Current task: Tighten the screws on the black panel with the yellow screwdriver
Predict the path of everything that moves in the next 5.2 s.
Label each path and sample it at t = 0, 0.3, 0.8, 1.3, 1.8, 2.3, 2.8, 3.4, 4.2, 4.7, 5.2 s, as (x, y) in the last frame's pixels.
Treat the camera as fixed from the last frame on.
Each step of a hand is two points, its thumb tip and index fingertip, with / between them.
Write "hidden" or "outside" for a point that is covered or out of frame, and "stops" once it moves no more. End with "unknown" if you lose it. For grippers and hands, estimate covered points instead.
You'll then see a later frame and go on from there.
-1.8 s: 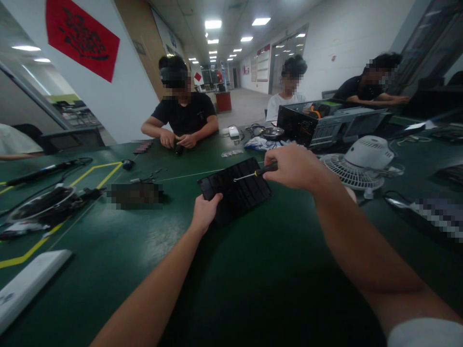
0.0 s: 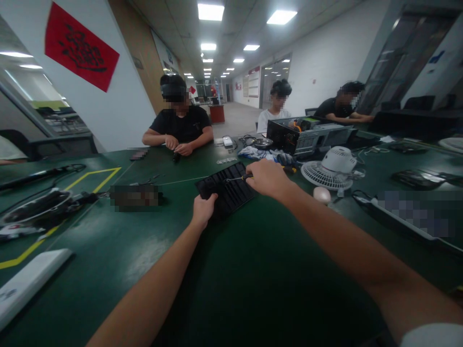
yellow and black screwdriver: (246, 176) (248, 176) (252, 175) (279, 182) (306, 185) (281, 188) (274, 183) (270, 186) stops
black ribbed panel: (227, 190) (228, 190) (232, 192) (232, 192) (229, 192) (232, 192) (228, 193) (233, 194) stops
right hand: (249, 178)/(248, 177) (251, 176)/(247, 173) (252, 176)/(251, 175) (280, 185)/(280, 186) (307, 193)/(307, 191) (285, 196)/(281, 192) (282, 192)/(281, 184) (304, 194)/(300, 199) (231, 179)/(231, 177) (235, 184)/(231, 181) (232, 188)/(230, 187)

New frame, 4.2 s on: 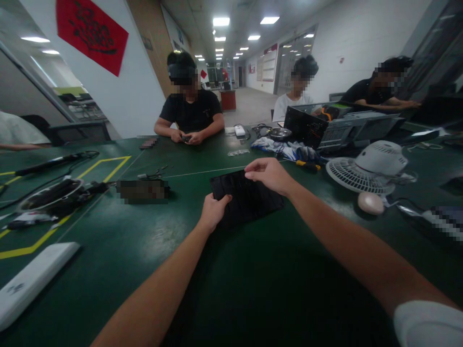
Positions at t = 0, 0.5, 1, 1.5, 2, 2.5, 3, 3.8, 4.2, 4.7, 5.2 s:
yellow and black screwdriver: (293, 190) (293, 190) (293, 190) (293, 190) (288, 189) (286, 173) (281, 144) (272, 167) (267, 170) stops
black ribbed panel: (246, 197) (244, 195) (244, 194) (244, 194) (245, 193) (241, 190) stops
right hand: (244, 177)/(244, 173) (248, 181)/(244, 178) (245, 185)/(242, 184) (248, 179)/(246, 178) (294, 196)/(295, 192) unknown

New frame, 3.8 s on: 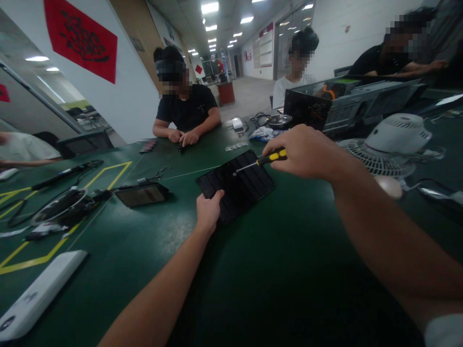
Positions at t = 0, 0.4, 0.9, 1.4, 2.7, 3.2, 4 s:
right hand: (274, 164)/(262, 158) (270, 166)/(259, 161) (267, 167)/(258, 163) (266, 167)/(260, 163) (262, 164)/(262, 163) (268, 165)/(266, 163) (267, 165)/(263, 161)

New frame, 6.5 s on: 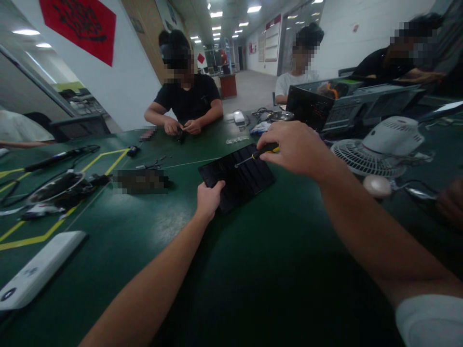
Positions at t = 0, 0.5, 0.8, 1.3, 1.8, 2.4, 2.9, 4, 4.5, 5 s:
right hand: (262, 155)/(258, 152) (257, 157)/(256, 154) (254, 157)/(256, 154) (259, 149)/(260, 151) (260, 150)/(259, 148) (259, 152)/(254, 149) (257, 154)/(253, 151) (263, 163)/(260, 155) (259, 157)/(268, 160) (270, 161)/(265, 154)

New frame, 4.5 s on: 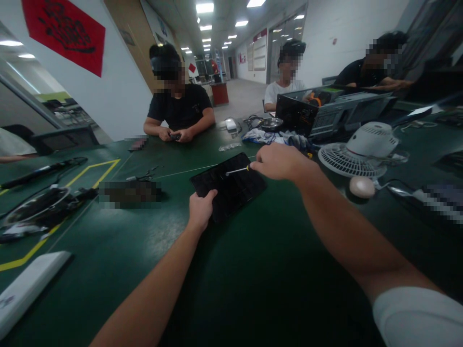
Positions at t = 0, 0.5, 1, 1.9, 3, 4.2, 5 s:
yellow and black screwdriver: (250, 167) (251, 165) (251, 163) (251, 161) (251, 136) (270, 167) (276, 167)
left hand: (217, 189)/(212, 188) (217, 190)/(213, 189) (217, 189)/(213, 189) (218, 190)/(214, 189) (219, 189)/(215, 188) (218, 190)/(213, 188) (223, 193)/(222, 191)
right hand: (251, 164)/(260, 167) (262, 167)/(257, 161) (254, 161)/(259, 161) (258, 163)/(257, 157) (255, 141)/(261, 140) (264, 174)/(269, 179) (267, 176)/(276, 180)

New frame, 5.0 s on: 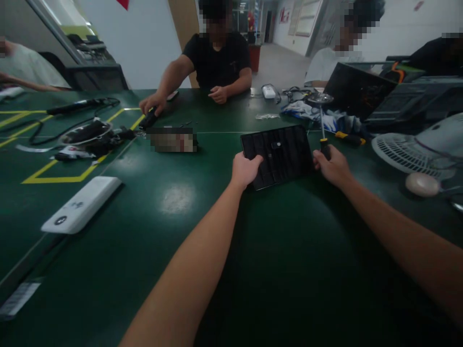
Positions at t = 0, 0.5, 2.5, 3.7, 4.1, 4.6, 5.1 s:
yellow and black screwdriver: (324, 143) (314, 145) hidden (321, 129) (317, 136) (319, 133) (321, 127)
left hand: (261, 158)/(260, 156) (261, 153)/(258, 151) (258, 158)/(250, 158) (259, 157)/(253, 157) (260, 159)/(254, 159) (261, 156)/(255, 158) (260, 155)/(252, 153)

